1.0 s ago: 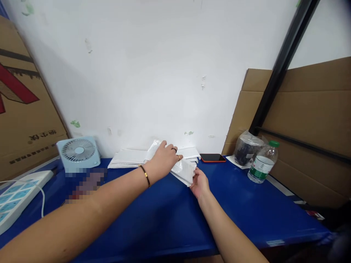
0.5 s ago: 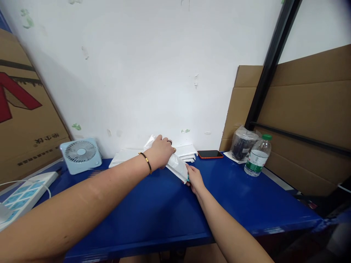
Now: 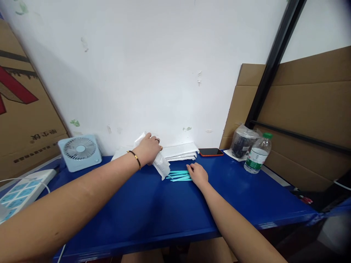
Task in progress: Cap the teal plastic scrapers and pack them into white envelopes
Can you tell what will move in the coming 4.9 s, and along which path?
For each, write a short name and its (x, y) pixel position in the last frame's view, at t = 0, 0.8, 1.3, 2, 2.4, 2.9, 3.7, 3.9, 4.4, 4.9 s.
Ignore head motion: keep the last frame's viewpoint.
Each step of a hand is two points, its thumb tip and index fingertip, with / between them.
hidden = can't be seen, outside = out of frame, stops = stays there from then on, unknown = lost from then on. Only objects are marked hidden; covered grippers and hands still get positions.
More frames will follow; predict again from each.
white padded envelope: (155, 157) (155, 150) (141, 149) (140, 166) (133, 165) stops
teal plastic scraper: hidden hidden hidden (183, 165) (184, 166) (190, 163) (172, 164) (173, 166) (175, 170) (176, 168)
teal plastic scraper: hidden hidden hidden hidden hidden (179, 173) (179, 173) (179, 173) (179, 175) (172, 168)
clear plastic cap: hidden hidden hidden hidden hidden (200, 167) (191, 159) (190, 163) (186, 167) (186, 167)
left hand: (150, 160)/(158, 152) (153, 145)/(155, 147) (137, 146)/(145, 143) (128, 174)/(135, 157) (180, 183)/(176, 169) (186, 196)/(186, 179) (168, 167)/(170, 169) (168, 166)/(170, 168) (174, 178)/(173, 177) (169, 174)/(168, 172)
right hand: (188, 164)/(190, 171) (176, 185)/(178, 167) (176, 184)/(178, 167) (196, 159)/(192, 156) (191, 164)/(187, 164) (198, 170)/(199, 169) (190, 162)/(189, 160) (189, 162)/(188, 162) (191, 179)/(191, 176) (189, 172)/(190, 170)

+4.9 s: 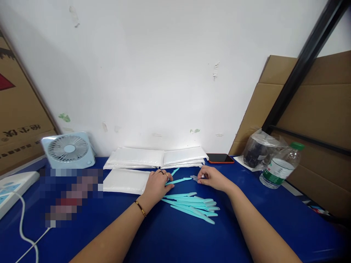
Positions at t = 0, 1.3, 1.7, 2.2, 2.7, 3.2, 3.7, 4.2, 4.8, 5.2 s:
teal plastic scraper: hidden (184, 196) (184, 196) (184, 196) (186, 191) (185, 188) hidden hidden hidden hidden
teal plastic scraper: hidden hidden hidden hidden (190, 198) (191, 198) (181, 183) hidden hidden hidden
teal plastic scraper: hidden hidden hidden hidden hidden hidden (193, 199) (188, 193) (186, 189) (186, 189)
left hand: (174, 185)/(172, 183) (177, 180)/(182, 181) (176, 182)/(181, 182) (178, 184)/(182, 182) (178, 191)/(177, 193) (182, 194)/(180, 191) (174, 185)/(174, 182) (181, 183)/(183, 178) (181, 183)/(180, 184) (176, 179)/(177, 179)
right hand: (198, 183)/(199, 181) (198, 179)/(196, 174) (197, 180)/(196, 180) (201, 191)/(200, 190) (196, 192)/(196, 191) (205, 197)/(204, 194) (204, 186)/(204, 185) (205, 200)/(203, 195) (197, 184)/(197, 183) (203, 182)/(201, 182)

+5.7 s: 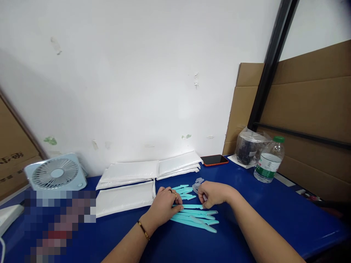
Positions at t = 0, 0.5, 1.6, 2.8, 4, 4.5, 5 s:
teal plastic scraper: (190, 207) (178, 190) hidden hidden hidden hidden hidden
teal plastic scraper: hidden hidden (198, 220) (198, 220) (195, 217) (188, 202) (185, 200)
left hand: (184, 209)/(182, 207) (173, 194)/(173, 191) (182, 209)/(180, 212) (181, 216)/(179, 215) (188, 220)/(185, 215) (181, 202)/(178, 203) (174, 197)/(174, 198)
right hand: (207, 208)/(204, 206) (204, 194)/(202, 191) (203, 191)/(202, 192) (199, 190)/(199, 190) (212, 220)/(208, 216) (202, 208)/(203, 203) (208, 191)/(208, 192)

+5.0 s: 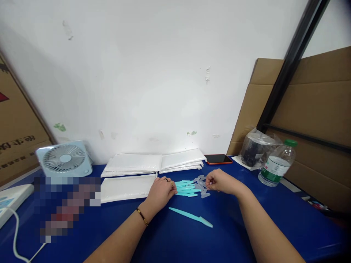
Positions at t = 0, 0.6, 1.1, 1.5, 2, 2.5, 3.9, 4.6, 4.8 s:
teal plastic scraper: (191, 216) (190, 201) (175, 177) (174, 179) (175, 179) (178, 179) (181, 183) (181, 183) hidden
teal plastic scraper: hidden hidden hidden hidden hidden hidden (185, 193) (177, 184) (178, 183)
clear plastic cap: (207, 223) (202, 202) (198, 171) (194, 174) (194, 174) (189, 176) (190, 182) hidden hidden
left hand: (176, 190)/(175, 192) (182, 200)/(180, 203) (170, 179)/(172, 185) (170, 181)/(171, 183) (170, 179)/(170, 184) (170, 179)/(170, 186) (178, 191)/(179, 195) (173, 184)/(174, 186) (173, 184)/(174, 185)
right hand: (210, 188)/(210, 189) (204, 207)/(204, 205) (199, 174)/(195, 173) (195, 170)/(196, 175) (195, 170)/(196, 174) (192, 176)/(190, 175) (199, 182)/(197, 182) stops

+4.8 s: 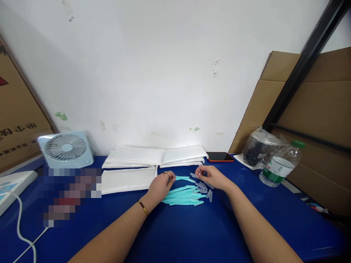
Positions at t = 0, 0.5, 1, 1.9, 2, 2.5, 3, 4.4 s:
left hand: (173, 178)/(174, 180) (175, 178)/(177, 179) (176, 182)/(175, 181) (171, 177)/(177, 174) (173, 177)/(176, 174) (179, 185)/(177, 184) (177, 182)/(177, 181) (176, 179)/(174, 181)

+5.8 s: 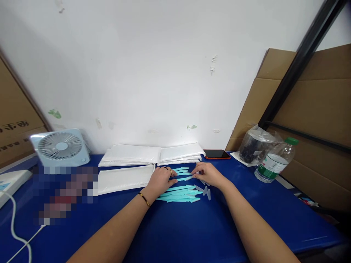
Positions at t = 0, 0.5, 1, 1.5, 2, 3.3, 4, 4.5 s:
teal plastic scraper: hidden hidden (179, 189) (184, 188) (182, 177) (181, 176) hidden hidden
teal plastic scraper: hidden hidden hidden hidden (181, 188) (181, 188) (182, 184) (183, 181)
left hand: (177, 181)/(177, 179) (174, 182)/(173, 184) (174, 180)/(174, 182) (183, 192)/(181, 190) (176, 179)/(175, 180) (177, 177)/(176, 177) (175, 186)/(175, 187) (172, 182)/(170, 187)
right hand: (194, 177)/(192, 177) (199, 181)/(198, 181) (194, 182)/(195, 182) (204, 173)/(203, 174) (200, 179)/(199, 178) (191, 174)/(188, 174) (201, 180)/(196, 180) (196, 181)/(192, 182)

